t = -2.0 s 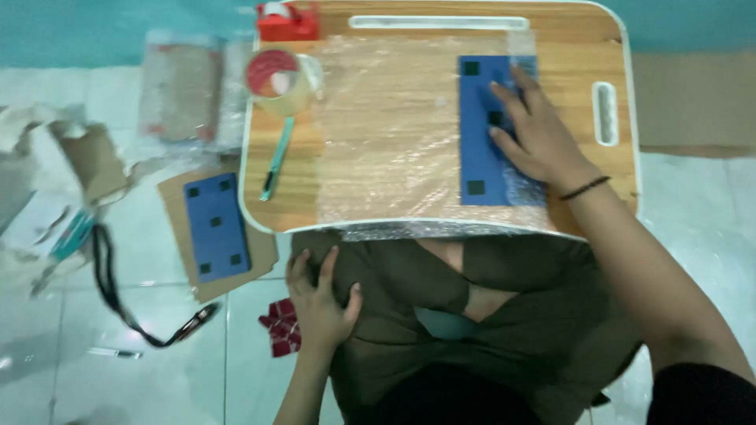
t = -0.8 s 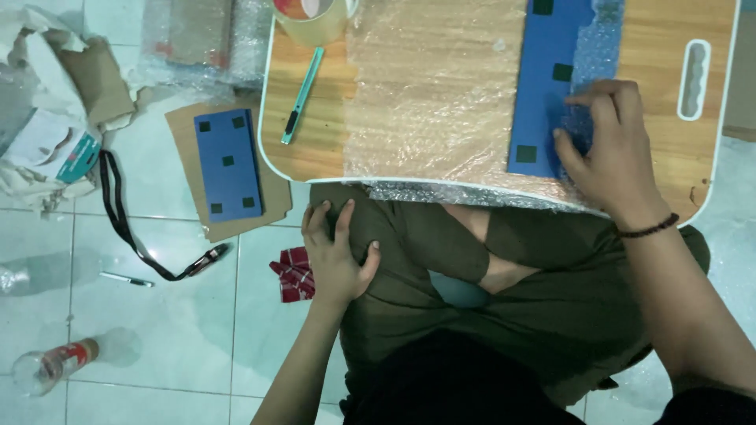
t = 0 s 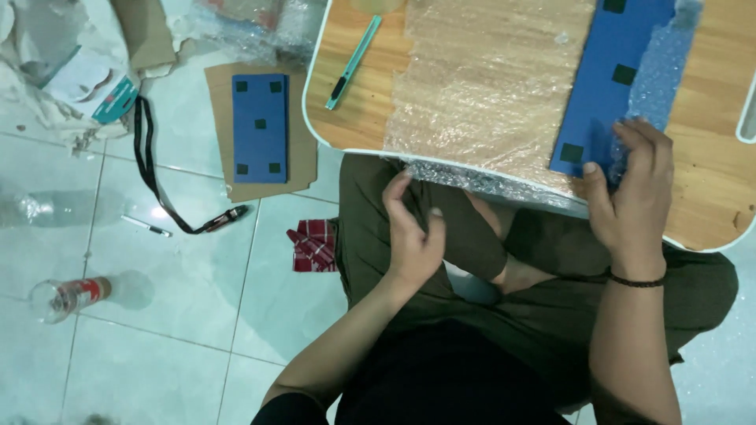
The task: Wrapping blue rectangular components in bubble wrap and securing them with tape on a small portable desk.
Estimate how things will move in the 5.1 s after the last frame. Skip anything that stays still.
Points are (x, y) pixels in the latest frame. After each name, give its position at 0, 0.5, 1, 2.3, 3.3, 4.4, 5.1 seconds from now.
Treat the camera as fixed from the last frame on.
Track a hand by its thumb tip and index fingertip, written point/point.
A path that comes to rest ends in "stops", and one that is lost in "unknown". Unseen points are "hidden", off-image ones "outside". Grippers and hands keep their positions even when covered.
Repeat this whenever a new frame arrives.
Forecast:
clear bubble wrap sheet: (526, 94) (524, 99) (526, 103) (552, 66) (532, 86) stops
left hand: (435, 214)/(408, 177) (385, 182)/(379, 145) (390, 185)/(375, 169) (413, 177)/(400, 133) (384, 144)/(384, 148) (389, 137)/(389, 124) (399, 154)/(398, 140)
right hand: (589, 162)/(619, 127) (586, 162)/(609, 131) (591, 170)/(617, 136) (554, 215)/(562, 195) (563, 199)/(558, 196) (562, 202)/(567, 193) (559, 199)/(558, 196)

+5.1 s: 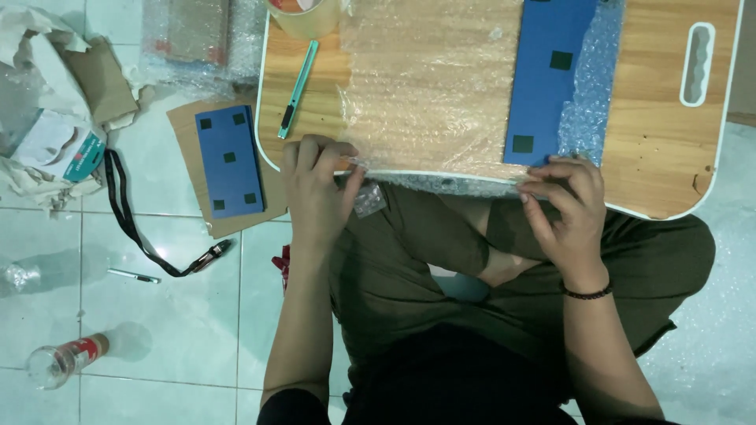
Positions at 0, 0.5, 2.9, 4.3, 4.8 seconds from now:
clear bubble wrap sheet: (472, 85) (477, 76) (499, 78) stops
left hand: (360, 167)/(353, 155) (346, 168)/(346, 166) (490, 248)/(500, 206) outside/(719, 170) (698, 279)/(689, 206)
right hand: (520, 187)/(518, 185) (521, 198)/(521, 190) (731, 279)/(747, 249) (748, 312)/outside (695, 213)/(748, 203)

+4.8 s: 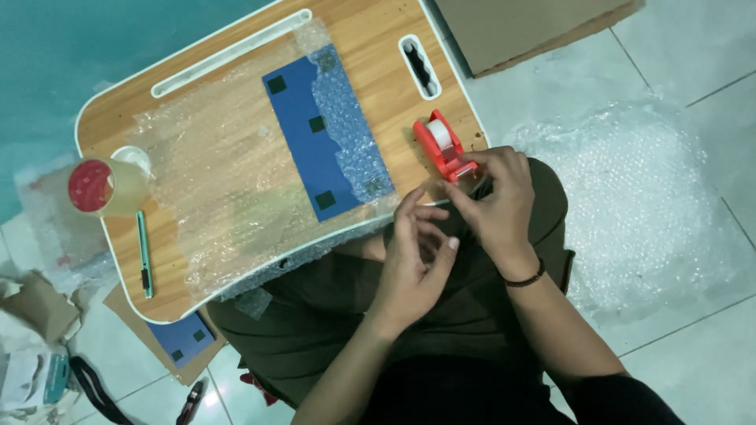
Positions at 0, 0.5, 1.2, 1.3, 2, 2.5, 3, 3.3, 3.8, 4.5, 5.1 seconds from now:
short piece of clear tape: hidden hidden hidden hidden (464, 180) (467, 182) (468, 179) (466, 180) (465, 179) (465, 177) (491, 123)
left hand: (452, 241)/(415, 187) (445, 189)/(426, 102) (448, 182)/(430, 107) (451, 183)/(434, 110) (458, 183)/(439, 109) (453, 187)/(441, 109) (451, 181)/(447, 105) (450, 182)/(447, 105) (450, 179)/(442, 104) (450, 178)/(439, 103) (448, 180)/(437, 99)
right hand: (440, 183)/(464, 158) (457, 159)/(459, 164) (456, 155)/(455, 169) (456, 158)/(458, 175) (468, 176)/(467, 193) (466, 180)/(467, 195) (469, 178)/(472, 193) (468, 177)/(471, 195) (464, 176)/(468, 193) (460, 182)/(470, 195) (473, 147)/(490, 126)

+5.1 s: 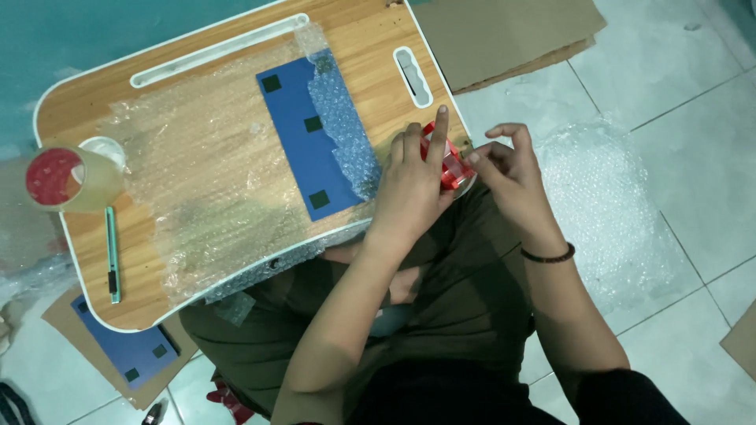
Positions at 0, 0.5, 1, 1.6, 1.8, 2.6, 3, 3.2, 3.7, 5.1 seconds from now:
red tape dispenser: (449, 159) (444, 159) (447, 161) (446, 160) (445, 161) (451, 158) (445, 160) (440, 158) (114, 68) (40, 110)
clear bubble wrap sheet: (239, 162) (239, 162) (239, 162) (239, 162) (239, 162) (239, 162) (239, 162) (239, 162) (239, 162) (267, 179)
short piece of clear tape: (493, 132) (492, 126) (499, 150) (489, 153) (489, 152) (498, 153) hidden hidden hidden hidden
short piece of clear tape: hidden (459, 166) (468, 186) (467, 185) (465, 185) (468, 180) (464, 193) (484, 187) (505, 191) (499, 192)
left hand: (448, 189)/(441, 110) (446, 190)/(435, 113) (446, 190)/(437, 113) (447, 193)/(438, 115) (446, 192)/(437, 113) (447, 186)/(438, 111) (451, 188)/(432, 110) (460, 183)/(436, 109) (159, 75)/(72, 39) (338, 120)/(348, 114)
right hand: (477, 155)/(492, 135) (462, 163)/(488, 129) (470, 182)/(496, 154) (465, 185)/(488, 156) (464, 184)/(488, 156) (467, 182)/(493, 158) (474, 195)/(503, 173) (492, 193)/(524, 180) (507, 196)/(536, 184) (501, 194)/(524, 182)

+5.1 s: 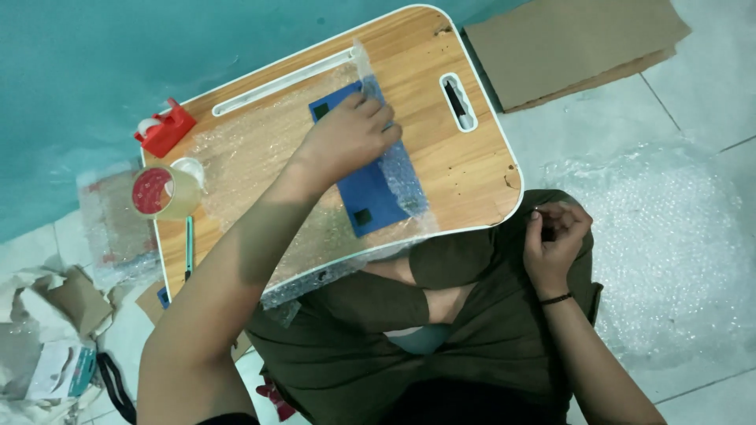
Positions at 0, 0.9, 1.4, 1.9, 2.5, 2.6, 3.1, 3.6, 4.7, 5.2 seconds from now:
clear bubble wrap sheet: (310, 183) (294, 168) (290, 171) (307, 165) stops
short piece of clear tape: hidden hidden (437, 130) (451, 109) hidden hidden hidden hidden hidden hidden
short piece of clear tape: (535, 213) (479, 180) (415, 175) (359, 162) (358, 171) (355, 172) (357, 170) (366, 176) (370, 174) (370, 169)
left hand: (378, 134)/(388, 130) (389, 174)/(380, 134) (420, 180)/(414, 170) (362, 164)/(361, 161) (359, 173)/(357, 172) (356, 173)/(354, 172) (356, 172)/(357, 172) (355, 185)/(366, 176) (366, 182)/(366, 178) (371, 175)/(365, 181)
right hand: (537, 215)/(562, 205) (484, 178)/(507, 152) (441, 169)/(433, 133) (447, 158)/(449, 111) (397, 193)/(389, 143) (394, 193)/(387, 144) (393, 193)/(383, 142) (395, 192)/(383, 140) (380, 172)/(377, 128) (382, 172)/(378, 129)

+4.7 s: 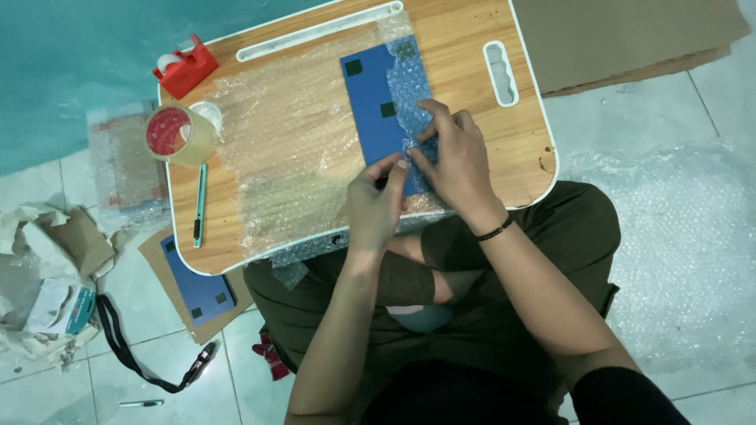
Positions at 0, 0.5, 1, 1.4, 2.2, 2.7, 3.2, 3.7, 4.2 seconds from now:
left hand: (400, 163)/(399, 159) (406, 156)/(398, 161) (395, 160)/(394, 164) (393, 156)/(391, 163) (391, 158)/(391, 165) (396, 160)/(386, 151) (403, 160)/(389, 153) (397, 162)/(378, 154) (398, 162)/(378, 158)

